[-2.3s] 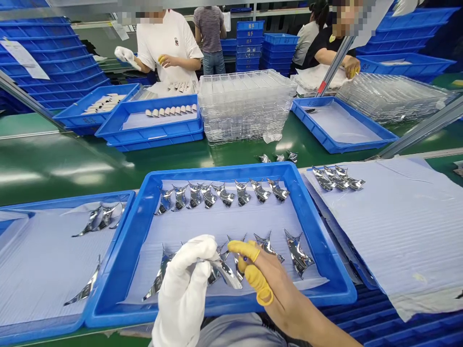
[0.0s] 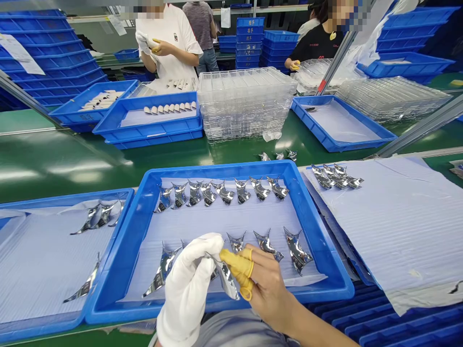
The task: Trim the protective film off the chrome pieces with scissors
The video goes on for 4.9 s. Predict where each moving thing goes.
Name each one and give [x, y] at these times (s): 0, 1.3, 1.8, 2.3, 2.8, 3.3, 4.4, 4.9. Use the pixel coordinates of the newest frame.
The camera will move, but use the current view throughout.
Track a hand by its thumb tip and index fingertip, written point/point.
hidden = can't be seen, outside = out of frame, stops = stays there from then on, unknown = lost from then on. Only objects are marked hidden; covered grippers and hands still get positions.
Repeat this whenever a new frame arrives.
curved chrome piece: [224, 274] [218, 252] [218, 255] [226, 253] [223, 271] [225, 264] [230, 280] [224, 274]
thin blue-tipped trimming tool: hidden [249, 281] [250, 300] [258, 271] [252, 275] [257, 267] [265, 266] [262, 262]
left hand: [207, 259]/[211, 244] [197, 238]/[201, 232] [197, 243]/[197, 233] [214, 263]/[214, 254] [211, 231]/[205, 228] [214, 236]/[208, 229] unknown
right hand: [237, 265]/[216, 266] [242, 268]/[227, 272] [245, 278]/[229, 273] [239, 263]/[239, 278] [236, 260]/[239, 268] [238, 255]/[237, 266] [232, 256]/[245, 272] [232, 245]/[239, 267]

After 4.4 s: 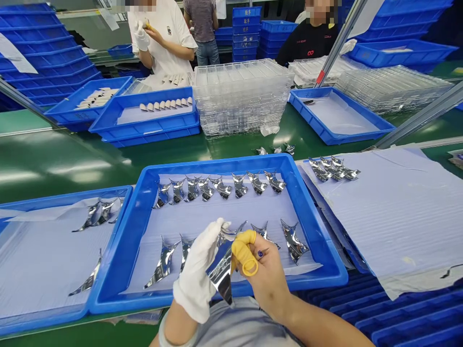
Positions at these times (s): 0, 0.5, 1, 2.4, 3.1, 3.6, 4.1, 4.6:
curved chrome piece: [224, 268] [219, 263] [225, 255] [180, 240] hidden hidden [145, 251] [145, 251]
curved chrome piece: [163, 261] [163, 261] [163, 261] [163, 261] [163, 261] [175, 249] [216, 245] [213, 244]
thin blue-tipped trimming tool: [258, 254] [256, 251] [260, 258] [255, 245] [252, 242] [242, 246] [253, 252] [250, 290]
right hand: [226, 245]/[239, 260] [226, 235]/[234, 256] [228, 258]/[240, 264] [242, 232]/[243, 251] [236, 236]/[231, 237] [222, 243]/[218, 245] [218, 251]/[230, 259] [241, 268]/[221, 266]

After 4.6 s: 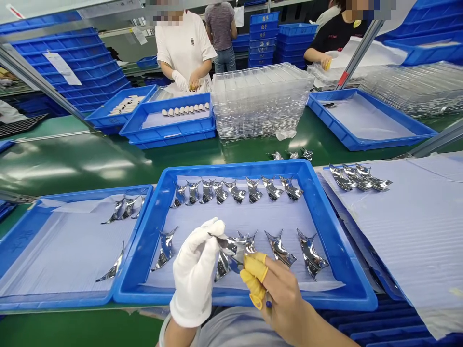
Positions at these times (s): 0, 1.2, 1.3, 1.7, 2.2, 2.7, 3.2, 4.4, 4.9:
curved chrome piece: [229, 250] [237, 249] [233, 257] [232, 265] [229, 267] [229, 267] [232, 270] [238, 269] [239, 273]
thin blue-tipped trimming tool: [268, 304] [268, 272] [271, 277] [274, 280] [262, 277] [266, 275] [272, 272] [277, 263] [276, 259]
left hand: [214, 238]/[214, 228] [226, 261]/[227, 250] [216, 247]/[215, 238] [214, 232]/[211, 224] [220, 231]/[216, 230] [220, 227]/[214, 223] [222, 227]/[217, 220] [232, 225]/[232, 225] unknown
right hand: [257, 278]/[237, 273] [246, 260]/[248, 280] [241, 267]/[253, 287] [240, 275]/[250, 289] [243, 258]/[246, 273] [244, 263]/[245, 271] [243, 268]/[244, 272] [241, 261]/[251, 269] [241, 248]/[253, 263]

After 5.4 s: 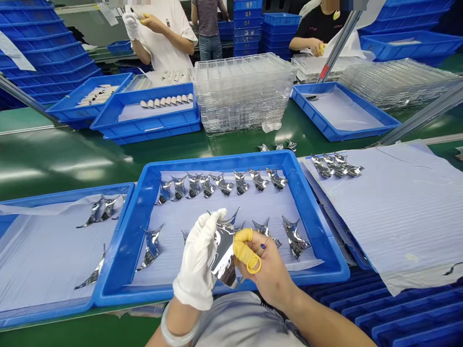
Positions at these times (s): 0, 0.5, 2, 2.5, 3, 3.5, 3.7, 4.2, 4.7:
curved chrome piece: [224, 251] [224, 245] [222, 248] [224, 256] [225, 261] [226, 259] [224, 262] stops
right hand: [226, 249]/[238, 255] [232, 249]/[238, 264] [238, 252]/[230, 240] [242, 259]/[231, 278] [245, 260]/[233, 279] [239, 258]/[236, 280] [244, 265]/[229, 277] stops

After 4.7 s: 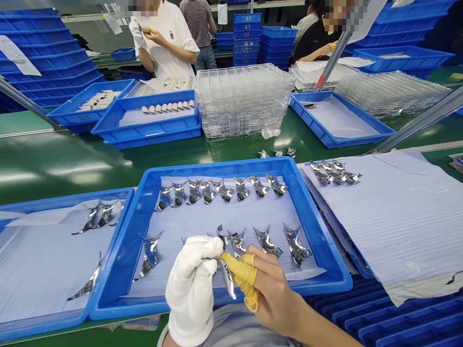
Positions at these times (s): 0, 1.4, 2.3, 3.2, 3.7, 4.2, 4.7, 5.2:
curved chrome piece: [226, 276] [226, 276] [227, 274] [226, 268] [224, 290] [234, 290] [197, 294] [199, 248]
thin blue-tipped trimming tool: hidden hidden hidden hidden outside [261, 336] [217, 335] [234, 266]
left hand: [210, 260]/[214, 249] [212, 255]/[218, 249] [215, 255]/[222, 246] [207, 270]/[205, 260] [211, 276]/[210, 263] [195, 275]/[214, 263] [193, 262]/[205, 268] [150, 239]/[178, 225]
right hand: [244, 275]/[231, 289] [246, 276]/[230, 285] [245, 267]/[223, 272] [238, 277]/[233, 289] [249, 323]/[230, 313] [246, 314]/[242, 317] [209, 308]/[216, 309] [214, 251]/[212, 267]

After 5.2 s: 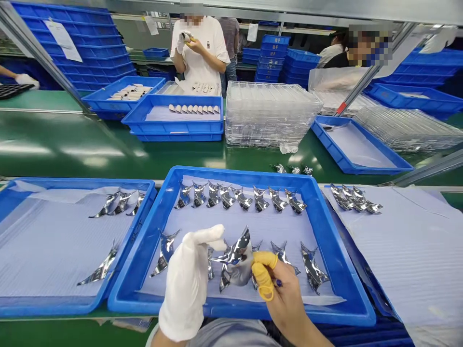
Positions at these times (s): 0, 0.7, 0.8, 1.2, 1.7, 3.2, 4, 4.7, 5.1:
curved chrome piece: [237, 257] [249, 244] [251, 242] [252, 255] [251, 259] [259, 259] [266, 247] [193, 242] [186, 249]
thin blue-tipped trimming tool: [276, 282] [276, 271] [278, 270] [290, 269] [277, 278] [296, 270] [290, 272] [269, 260] [269, 258]
left hand: [196, 240]/[217, 230] [233, 253]/[238, 242] [238, 255]/[245, 243] [233, 233]/[227, 224] [244, 218]/[235, 219] [244, 225]/[244, 227] [252, 250]/[264, 244] [198, 217]/[193, 222] [193, 224]/[191, 229]
right hand: [255, 263]/[250, 279] [262, 258]/[253, 265] [262, 256]/[256, 268] [268, 258]/[269, 276] [267, 247]/[264, 259] [274, 263]/[274, 276] [270, 257]/[269, 275] [252, 253]/[249, 250] [260, 250]/[260, 264]

